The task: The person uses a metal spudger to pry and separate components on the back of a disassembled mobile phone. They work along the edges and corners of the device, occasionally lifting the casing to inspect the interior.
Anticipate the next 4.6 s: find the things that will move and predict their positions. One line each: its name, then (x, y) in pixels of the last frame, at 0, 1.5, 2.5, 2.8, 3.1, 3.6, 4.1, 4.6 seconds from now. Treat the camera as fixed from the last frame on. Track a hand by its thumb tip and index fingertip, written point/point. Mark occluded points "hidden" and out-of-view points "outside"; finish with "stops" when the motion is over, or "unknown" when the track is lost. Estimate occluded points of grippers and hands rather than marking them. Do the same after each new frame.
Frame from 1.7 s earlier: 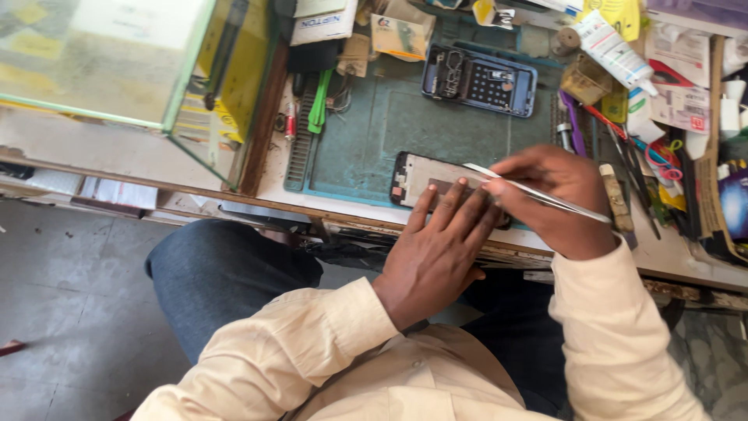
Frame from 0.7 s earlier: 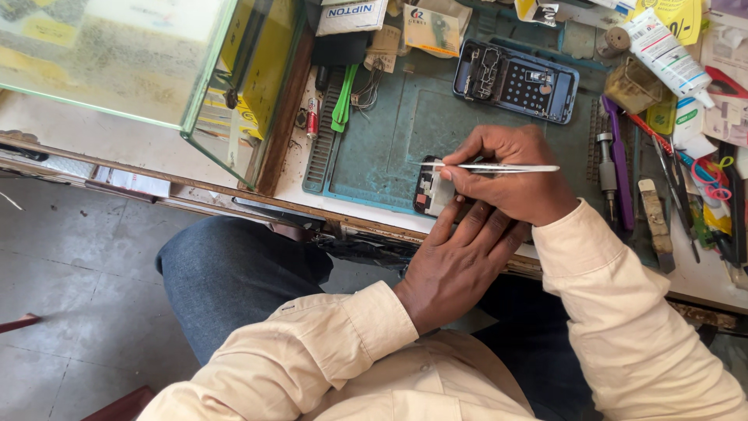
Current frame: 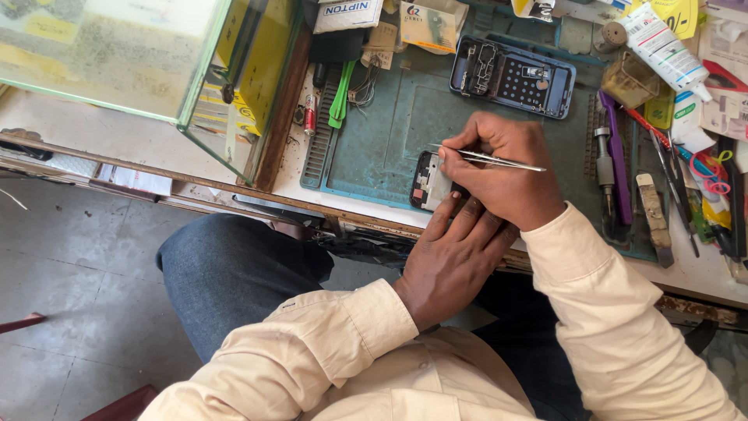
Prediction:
metal tweezers: (489, 159) (495, 157) (556, 176) (536, 169) (491, 150) (554, 164) (516, 149) (491, 143)
right hand: (443, 152)/(451, 152) (447, 151)/(456, 150) (505, 169)/(512, 169) (485, 167)/(493, 164) (443, 152)/(452, 146) (497, 163)/(504, 161) (467, 155)/(474, 148) (441, 152)/(449, 143)

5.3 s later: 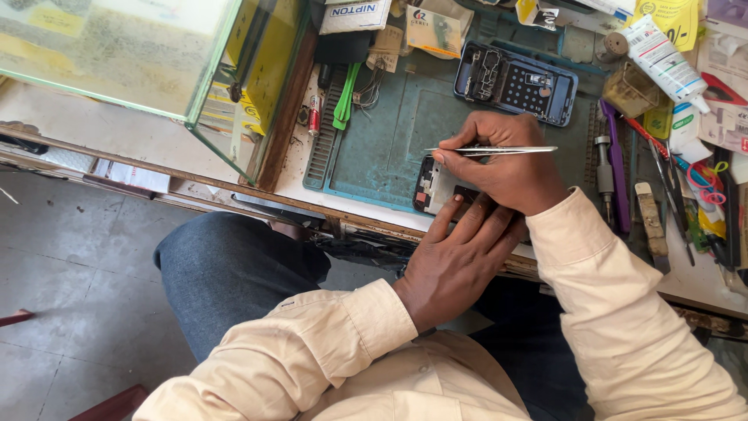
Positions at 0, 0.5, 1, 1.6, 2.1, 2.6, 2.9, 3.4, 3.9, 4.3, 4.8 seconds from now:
metal tweezers: (491, 151) (489, 149) (512, 151) (457, 162) (505, 164) (589, 255) (587, 285) (580, 265) (561, 256) (554, 247) (591, 254)
left hand: (495, 253)/(521, 212) (494, 254)/(514, 218) (495, 255)/(517, 218) (496, 254)/(517, 221) (496, 254)/(523, 210) (500, 283)/(521, 220) (476, 246)/(477, 181) (424, 221)/(425, 141) (409, 220)/(411, 147) (415, 213)/(409, 146) (429, 229)/(417, 156)
right hand: (442, 156)/(450, 151) (435, 153)/(443, 151) (456, 136)/(449, 129) (433, 152)/(440, 143) (478, 146)/(488, 144) (539, 228)/(558, 231) (547, 267)/(550, 249) (554, 240)/(556, 205) (535, 229)/(532, 209) (529, 221)/(528, 203) (571, 222)/(577, 202)

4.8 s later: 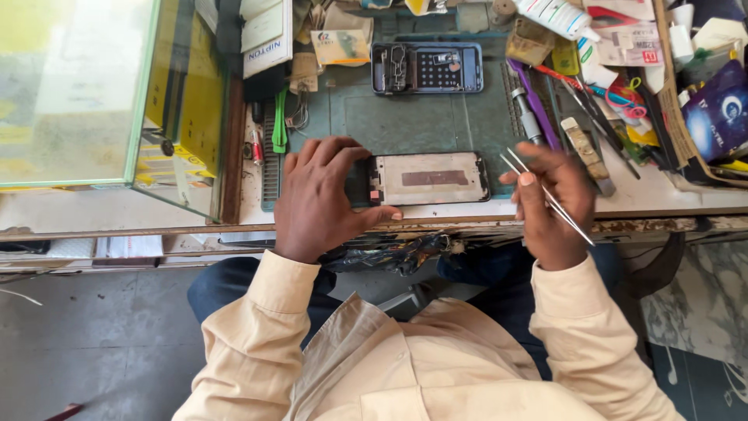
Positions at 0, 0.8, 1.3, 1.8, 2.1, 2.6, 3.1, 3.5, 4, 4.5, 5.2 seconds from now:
metal tweezers: (548, 196) (528, 165) (536, 175) (536, 180) (535, 181) (510, 166) (460, 166) (513, 146) (506, 143) (515, 140) (509, 133)
left hand: (397, 217)/(365, 155) (401, 209)/(370, 151) (405, 210)/(373, 150) (404, 214)/(375, 155) stops
right hand: (521, 173)/(522, 153) (496, 151)/(499, 145) (503, 165)/(507, 158) (502, 168)/(507, 161) (502, 168)/(507, 162) (469, 163)/(477, 157) (427, 166)/(435, 161) (473, 154)/(482, 152) (467, 152)/(470, 149) (473, 151)/(483, 148) (470, 150)/(481, 146)

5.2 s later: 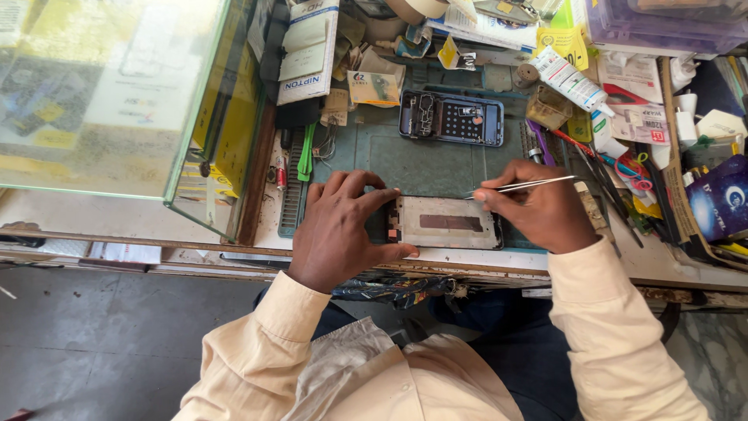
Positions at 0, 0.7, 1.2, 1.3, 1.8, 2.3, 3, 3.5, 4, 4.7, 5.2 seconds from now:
metal tweezers: (519, 186) (483, 182) (486, 182) (465, 182) (476, 186) (446, 182) (451, 186) (447, 188) stops
left hand: (412, 259)/(394, 194) (412, 260)/(395, 194) (415, 259)/(396, 194) (415, 258)/(396, 193) (416, 262)/(391, 191) (411, 260)/(387, 201) (410, 258)/(389, 218) (410, 256)/(388, 226) (411, 256)/(387, 226) (410, 256)/(385, 227) (411, 253)/(376, 229)
right hand: (480, 197)/(491, 195) (446, 194)/(455, 192) (447, 194)/(456, 191) (432, 192)/(442, 191) (440, 191)/(451, 191) (413, 192)/(424, 188) (417, 191)/(420, 187) (412, 195)/(417, 190) stops

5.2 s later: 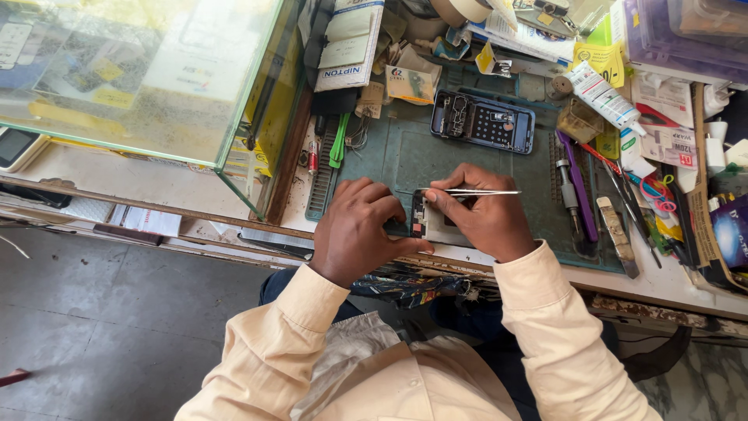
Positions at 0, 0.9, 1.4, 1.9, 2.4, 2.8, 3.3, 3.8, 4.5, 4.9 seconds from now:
metal tweezers: (466, 192) (473, 206) (474, 208) (473, 207) (471, 210) (472, 204) (477, 208) (479, 218) stops
left hand: (427, 252)/(394, 225) (427, 251)/(393, 225) (428, 251)/(394, 226) (428, 253)/(394, 227) (427, 252)/(392, 227) (427, 252)/(394, 225) (404, 245)/(416, 189) (400, 205)/(418, 194) stops
right hand: (432, 196)/(438, 193) (433, 213)/(440, 211) (435, 219)/(442, 217) (434, 221)/(441, 218) (431, 222)/(440, 220) (434, 220)/(436, 206) (438, 217)/(442, 213) (437, 226)/(443, 220) (433, 226)/(439, 223) (433, 218)/(441, 216)

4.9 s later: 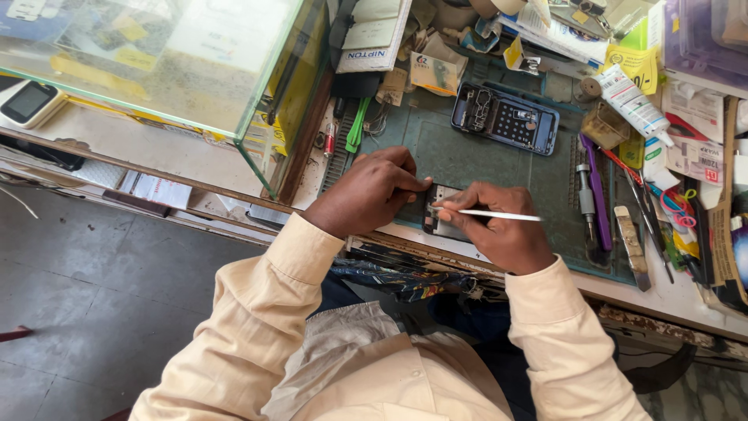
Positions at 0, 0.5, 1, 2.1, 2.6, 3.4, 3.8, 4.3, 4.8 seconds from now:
left hand: (413, 198)/(428, 187) (424, 206)/(427, 193) (428, 205)/(430, 189) (427, 205)/(431, 189) (426, 204)/(429, 189) stops
right hand: (443, 213)/(452, 211) (448, 224)/(455, 221) (445, 222)/(454, 221) (447, 224)/(456, 221) (446, 229)/(452, 223) (444, 217)/(452, 216) (442, 220)/(451, 218) (440, 227)/(451, 221) (440, 231)/(449, 223)

